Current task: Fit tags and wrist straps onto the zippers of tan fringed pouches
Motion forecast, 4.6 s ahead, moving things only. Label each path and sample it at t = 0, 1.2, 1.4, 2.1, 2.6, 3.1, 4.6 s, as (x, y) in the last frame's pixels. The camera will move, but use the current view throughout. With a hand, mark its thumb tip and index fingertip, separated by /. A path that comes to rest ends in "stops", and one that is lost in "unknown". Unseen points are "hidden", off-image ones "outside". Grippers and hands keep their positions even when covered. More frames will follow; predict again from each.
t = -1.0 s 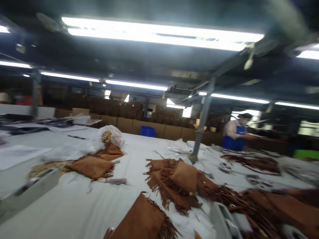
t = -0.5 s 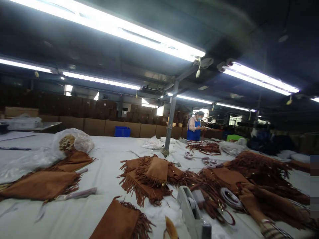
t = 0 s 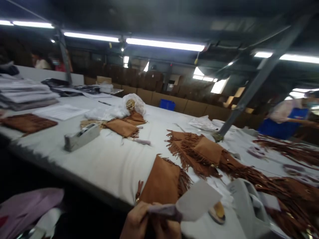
tan fringed pouch: (163, 183) (167, 190) stops
wrapped wrist strap with metal clasp: (163, 211) outside outside outside (124, 234) outside outside
left hand: (159, 213)/(163, 213) (135, 237)/outside (136, 232)/outside (132, 233)/outside (139, 229)/(139, 235) (141, 220)/(141, 219) (142, 232)/outside
right hand: (158, 218)/(155, 209) (145, 217)/(140, 219) (147, 216)/(140, 219) (142, 220)/(139, 222) (142, 221)/(140, 221) (149, 208)/(145, 203) (145, 214)/(147, 216)

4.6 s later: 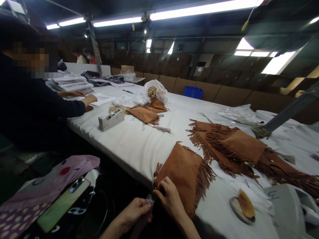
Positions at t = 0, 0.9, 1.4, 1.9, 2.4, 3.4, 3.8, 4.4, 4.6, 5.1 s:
wrapped wrist strap with metal clasp: (145, 212) (147, 204) (149, 201) (150, 204) (151, 201) (145, 202) (148, 204) (148, 202) (149, 201) (150, 198)
left hand: (160, 202)/(159, 210) (157, 201)/(157, 211) (160, 198)/(161, 202) (165, 188)/(166, 194) (164, 185)/(165, 189) (164, 187)/(161, 191) (164, 187)/(160, 191) (161, 197)/(159, 204) (162, 196)/(158, 202) (164, 191)/(162, 195)
right hand: (163, 190)/(165, 191) (165, 190)/(165, 191) (164, 189)/(164, 191) (169, 186)/(166, 188) (169, 186)/(166, 188) (170, 186)/(166, 184) (160, 193)/(157, 202) (168, 189)/(164, 193) (169, 189)/(163, 189) (170, 188)/(164, 187)

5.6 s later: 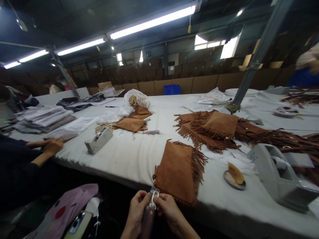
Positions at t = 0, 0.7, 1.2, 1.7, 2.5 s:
wrapped wrist strap with metal clasp: (149, 216) (148, 213) (155, 198) (155, 203) (151, 204)
left hand: (157, 193)/(156, 197) (156, 198)/(162, 210) unknown
right hand: (159, 196)/(159, 202) (157, 194)/(160, 200) (157, 192)/(162, 199) (157, 189)/(160, 199) (155, 189)/(158, 198)

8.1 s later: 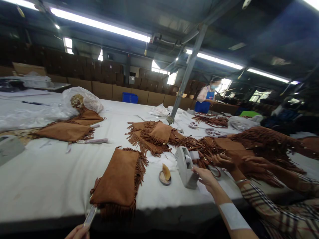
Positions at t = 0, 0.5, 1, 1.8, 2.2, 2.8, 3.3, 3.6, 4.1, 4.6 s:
wrapped wrist strap with metal clasp: hidden hidden (85, 226) (87, 228) (88, 230) (90, 227) (90, 228) (91, 226) (89, 230) (93, 226)
right hand: (198, 166)/(197, 171) (203, 175)/(202, 177) (201, 191)/(201, 200) (98, 212)/(100, 223) (101, 212)/(104, 224) (103, 210)/(108, 221) (102, 214)/(105, 224) (103, 214)/(106, 223) (117, 200)/(119, 219) (107, 217)/(108, 209)

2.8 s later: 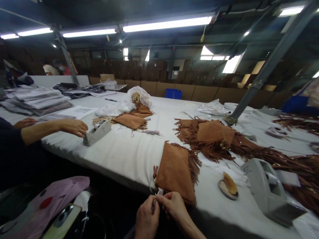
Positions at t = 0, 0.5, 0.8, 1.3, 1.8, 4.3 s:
left hand: (164, 200)/(167, 206) (164, 201)/(159, 192) (166, 200)/(167, 201) (165, 197)/(164, 206) (165, 200)/(166, 205) unknown
right hand: (164, 193)/(169, 205) (163, 196)/(167, 206) (164, 197)/(167, 205) (177, 191)/(178, 208) (169, 201)/(167, 194) (180, 172)/(181, 163)

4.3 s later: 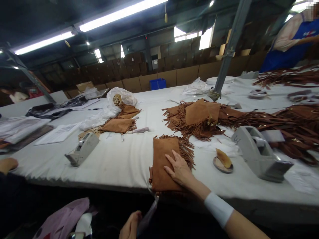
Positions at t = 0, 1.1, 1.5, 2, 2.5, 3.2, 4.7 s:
small white tissue paper piece: hidden hidden hidden hidden hidden (210, 156) (200, 154)
right hand: (173, 165)/(173, 155) (174, 170)/(174, 157) (176, 175)/(175, 162) (174, 167)/(172, 155) (183, 161)/(180, 158) (217, 167)/(214, 168) (205, 154)/(206, 161)

